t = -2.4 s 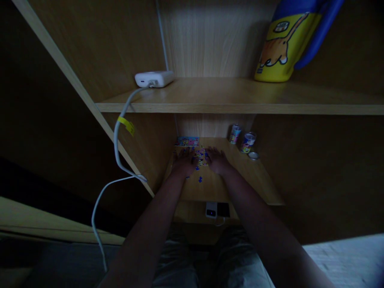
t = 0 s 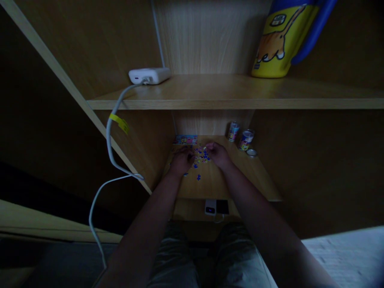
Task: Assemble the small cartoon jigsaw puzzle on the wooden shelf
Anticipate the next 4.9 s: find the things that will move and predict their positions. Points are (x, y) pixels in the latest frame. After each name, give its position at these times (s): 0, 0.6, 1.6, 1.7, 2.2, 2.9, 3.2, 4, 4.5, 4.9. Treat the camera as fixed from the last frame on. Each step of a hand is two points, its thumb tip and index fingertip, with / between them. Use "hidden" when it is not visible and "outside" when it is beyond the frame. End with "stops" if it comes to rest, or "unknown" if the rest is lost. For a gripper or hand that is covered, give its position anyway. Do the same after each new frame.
small jigsaw piece: (205, 148) (204, 149) (200, 152) stops
right hand: (205, 149)/(205, 149) (203, 149)/(205, 150) (199, 154)/(201, 152) stops

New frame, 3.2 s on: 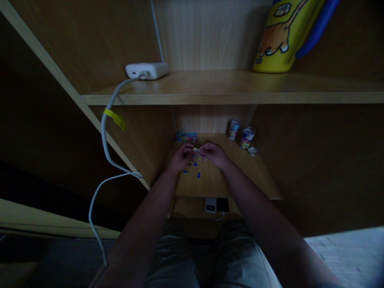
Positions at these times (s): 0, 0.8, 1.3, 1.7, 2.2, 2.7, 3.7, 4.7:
small jigsaw piece: (198, 150) (198, 150) (198, 150) (198, 151) (198, 151) (198, 151) (197, 151) (212, 148)
left hand: (195, 152)/(194, 149) (195, 151)/(193, 152) (197, 152)/(195, 154) (198, 153)/(196, 156) (198, 153)/(196, 157) (199, 155)/(196, 156) (200, 155)/(195, 156) (194, 150)/(193, 153)
right hand: (198, 151)/(200, 151) (197, 151)/(200, 151) (197, 152)/(200, 151) (197, 152)/(199, 152) (197, 152)/(199, 152) (197, 151)/(200, 152) (196, 152)/(199, 152) (212, 148)/(217, 146)

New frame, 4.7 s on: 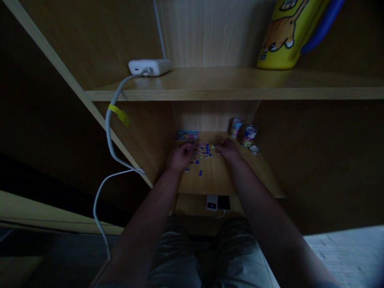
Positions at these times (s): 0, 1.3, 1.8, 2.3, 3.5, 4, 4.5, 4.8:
small jigsaw piece: (214, 146) (212, 159) hidden hidden hidden (212, 163) (212, 162) hidden
left hand: (195, 147)/(194, 151) (195, 207)/(200, 214) unknown
right hand: (213, 146)/(219, 144) (218, 161)/(211, 163) (214, 163)/(206, 159) (213, 160)/(210, 157) (212, 159)/(209, 159) (220, 157)/(213, 156) (218, 161)/(211, 162) (206, 168)/(200, 163)

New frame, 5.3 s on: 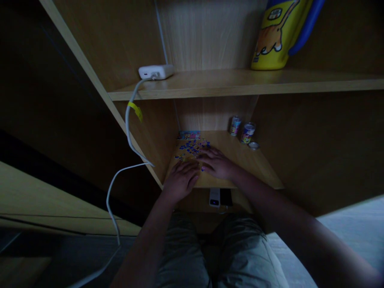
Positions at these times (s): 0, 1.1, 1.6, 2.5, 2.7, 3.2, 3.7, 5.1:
left hand: (198, 177)/(201, 171) (211, 163)/(212, 159) (219, 172)/(219, 164) stops
right hand: (203, 168)/(197, 160) (215, 155)/(215, 156) (215, 156)/(214, 157) (215, 156)/(213, 158) (215, 157)/(213, 158) (220, 152)/(216, 154) (218, 155)/(215, 157) (217, 156)/(215, 157)

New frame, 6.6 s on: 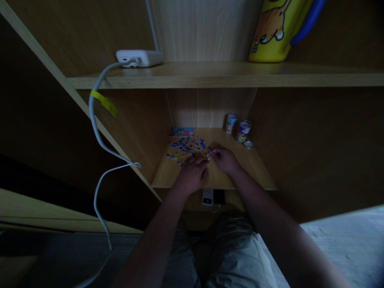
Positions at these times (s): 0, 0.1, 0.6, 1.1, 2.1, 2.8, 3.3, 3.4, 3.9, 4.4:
right hand: (210, 153)/(210, 158) (210, 153)/(210, 158) (208, 155)/(209, 159) (211, 153)/(209, 153) (208, 158)/(204, 158) (210, 154)/(208, 154) (213, 151)/(212, 151) (213, 151)/(211, 149) (211, 153)/(210, 155) (211, 156)/(209, 157)

